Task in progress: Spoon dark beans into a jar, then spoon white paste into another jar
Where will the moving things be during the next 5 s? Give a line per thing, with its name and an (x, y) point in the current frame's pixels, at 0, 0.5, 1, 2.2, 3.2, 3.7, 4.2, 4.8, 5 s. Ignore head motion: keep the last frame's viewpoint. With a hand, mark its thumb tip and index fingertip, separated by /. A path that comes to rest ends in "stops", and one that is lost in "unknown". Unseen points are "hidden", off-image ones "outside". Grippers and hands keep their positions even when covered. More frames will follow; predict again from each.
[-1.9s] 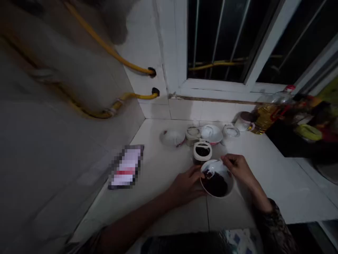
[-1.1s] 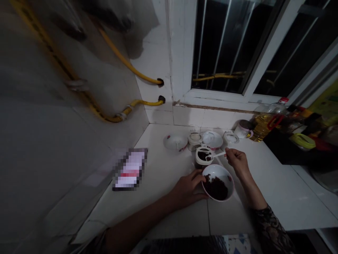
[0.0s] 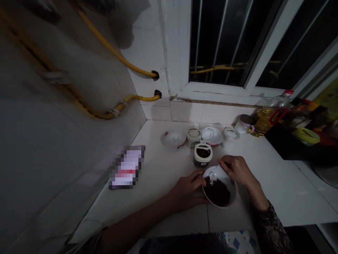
small white plastic spoon: (216, 169) (213, 176) (218, 173) (221, 173) (217, 147) (223, 155) (215, 177) (221, 169) (221, 169)
right hand: (219, 161)/(222, 169) (215, 168)/(219, 177) (218, 162)/(226, 171) (221, 159)/(229, 169) (228, 142)/(225, 150) (235, 147)/(233, 157) (213, 170)/(219, 179) (224, 156)/(232, 166) (223, 156)/(232, 166)

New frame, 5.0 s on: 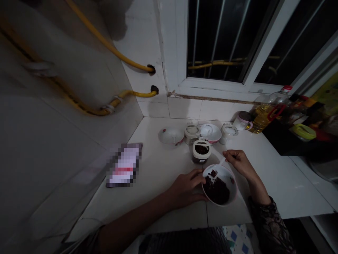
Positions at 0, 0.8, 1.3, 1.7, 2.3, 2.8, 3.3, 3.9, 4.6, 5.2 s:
small white plastic spoon: (220, 165) (220, 167) (219, 167) (219, 161) (213, 146) (216, 167) (218, 169) (219, 167) (212, 146) (216, 166)
right hand: (222, 152)/(230, 162) (221, 154)/(229, 163) (220, 154)/(228, 163) (222, 149)/(227, 160) (218, 146)/(218, 150) (218, 158)/(222, 166) (219, 157)/(226, 167) (222, 152)/(229, 163) (219, 144)/(217, 149) (221, 157)/(226, 167)

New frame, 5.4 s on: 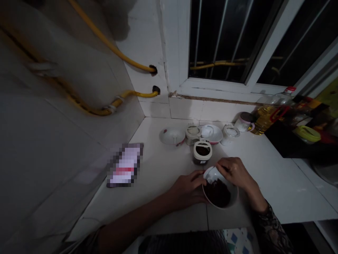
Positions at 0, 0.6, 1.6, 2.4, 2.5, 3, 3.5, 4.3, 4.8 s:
small white plastic spoon: (213, 173) (219, 173) (218, 146) (218, 168) (217, 168) (219, 174) (220, 171) (218, 168) (218, 160)
right hand: (216, 164)/(219, 172) (219, 158)/(225, 168) (228, 137)/(227, 149) (221, 158)/(228, 168) (220, 160)/(225, 169) (219, 163)/(229, 172) (221, 156)/(228, 167) (220, 155)/(227, 165) (223, 148)/(227, 159)

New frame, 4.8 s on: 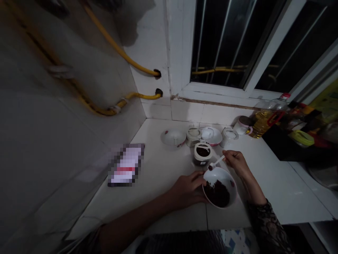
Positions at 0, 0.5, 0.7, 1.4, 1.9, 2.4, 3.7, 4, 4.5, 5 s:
small white plastic spoon: (218, 161) (210, 150) (215, 151) (212, 175) (216, 171) (215, 171) (217, 145) (212, 149) (215, 169) (217, 175)
right hand: (222, 150)/(226, 160) (214, 150)/(215, 155) (225, 147)/(223, 154) (209, 168)/(220, 176) (214, 158)/(223, 166) (213, 158)/(221, 167) (227, 137)/(226, 149) (216, 149)/(217, 154) (216, 161)/(221, 169) (215, 163)/(224, 171)

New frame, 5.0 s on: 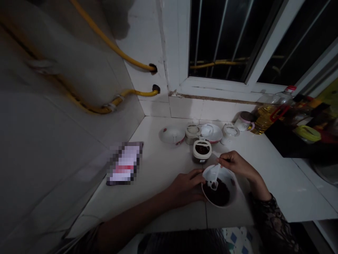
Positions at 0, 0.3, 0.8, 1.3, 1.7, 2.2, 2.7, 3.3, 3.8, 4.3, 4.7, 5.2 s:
small white plastic spoon: (217, 174) (219, 170) (216, 155) (211, 147) (216, 168) (214, 174) (217, 170) (216, 169) (215, 143) (218, 158) (216, 178) (220, 173)
right hand: (215, 161)/(225, 169) (218, 155)/(226, 165) (220, 144)/(224, 154) (216, 145)/(215, 150) (218, 156)/(225, 167) (212, 161)/(221, 171) (216, 155)/(224, 165) (216, 154)/(224, 164) (226, 135)/(224, 146) (225, 147)/(228, 157) (212, 168)/(224, 177) (219, 158)/(227, 167)

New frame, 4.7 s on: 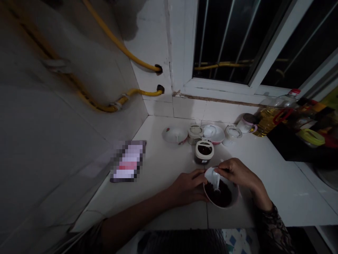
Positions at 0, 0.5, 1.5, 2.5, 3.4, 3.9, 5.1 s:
small white plastic spoon: (218, 179) (222, 174) (219, 171) (216, 146) (220, 177) (221, 174) (221, 156)
right hand: (214, 169)/(226, 178) (221, 159)/(229, 168) (219, 157)/(227, 168) (223, 146)/(222, 151) (218, 164)/(226, 173) (220, 159)/(228, 168) (230, 148)/(231, 158)

